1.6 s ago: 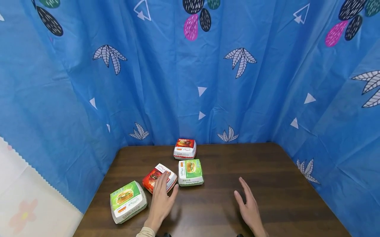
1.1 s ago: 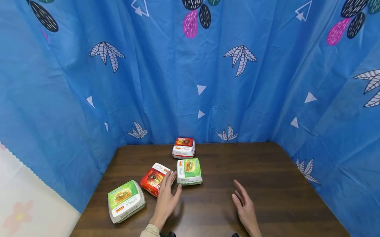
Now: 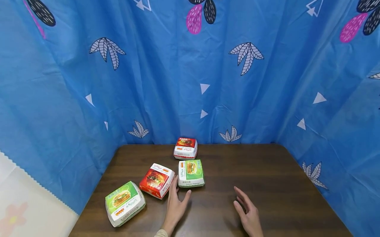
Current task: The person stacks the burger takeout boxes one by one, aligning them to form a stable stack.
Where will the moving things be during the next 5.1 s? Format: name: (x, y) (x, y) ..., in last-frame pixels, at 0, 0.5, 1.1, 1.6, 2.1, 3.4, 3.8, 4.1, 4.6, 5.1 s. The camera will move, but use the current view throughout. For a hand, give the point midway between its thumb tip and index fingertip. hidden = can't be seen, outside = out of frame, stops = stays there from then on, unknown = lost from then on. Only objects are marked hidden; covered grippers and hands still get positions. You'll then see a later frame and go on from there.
green and white burger box: (191, 173) (191, 173) (191, 173) (191, 173) (191, 173) (194, 175) (196, 177) stops
left hand: (183, 186) (180, 186) (178, 185) (182, 181) (184, 177) (189, 181) (191, 183) (193, 184) (192, 180) (193, 179)

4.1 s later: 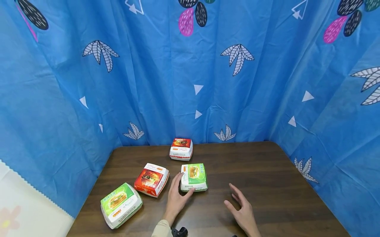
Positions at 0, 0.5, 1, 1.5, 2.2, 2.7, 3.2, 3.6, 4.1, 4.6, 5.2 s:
green and white burger box: (194, 177) (194, 177) (195, 177) (196, 178) (198, 181) (202, 185) (206, 191) (209, 195) (212, 197) (214, 198) (218, 200)
left hand: (189, 183) (188, 179) (189, 178) (189, 179) (191, 181) (195, 184) (199, 191) (202, 195) (205, 197) (207, 199) (210, 203)

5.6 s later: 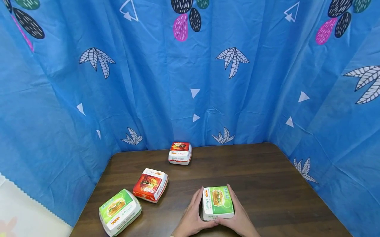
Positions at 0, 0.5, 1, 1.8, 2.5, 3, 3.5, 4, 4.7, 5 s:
red and white burger box: (151, 185) (151, 185) (151, 185) (151, 185) (151, 185) (154, 184) (156, 184) (157, 184) stops
left hand: (210, 206) (210, 206) (204, 203) (173, 182) (158, 184) (159, 186) (160, 189) stops

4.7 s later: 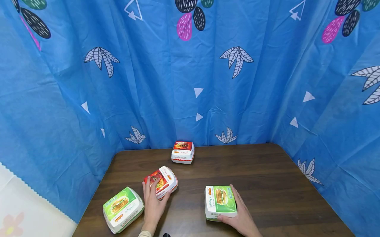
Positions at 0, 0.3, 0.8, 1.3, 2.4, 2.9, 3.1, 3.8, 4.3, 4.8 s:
red and white burger box: (161, 182) (163, 183) (163, 183) (165, 183) (171, 183) (179, 179) (182, 178) (193, 183) (204, 188) (213, 192)
left hand: (163, 188) (164, 188) (163, 189) (164, 190) (169, 190) (177, 185) (180, 186) (191, 190) (202, 197) (212, 201)

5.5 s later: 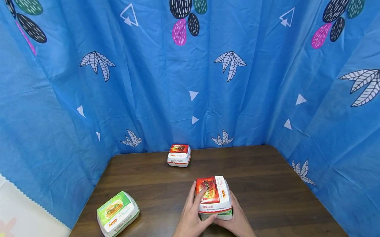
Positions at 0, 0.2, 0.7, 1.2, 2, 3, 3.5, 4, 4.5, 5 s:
left hand: (214, 202) (216, 202) (219, 203) (209, 203) (164, 203) (120, 212) (118, 215) (115, 220) stops

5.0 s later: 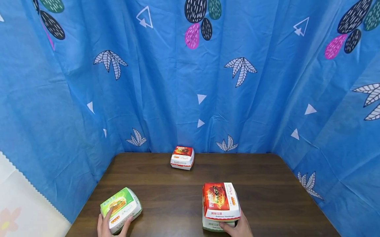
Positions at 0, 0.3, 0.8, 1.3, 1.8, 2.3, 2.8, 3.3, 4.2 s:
green and white burger box: (121, 210) (121, 209) (128, 203) (143, 197) (153, 194) (161, 191) (174, 188) (187, 188) (207, 186)
left hand: (117, 218) (117, 217) (123, 210) (138, 204) (148, 202) (156, 200) (168, 198) (182, 196) (202, 193)

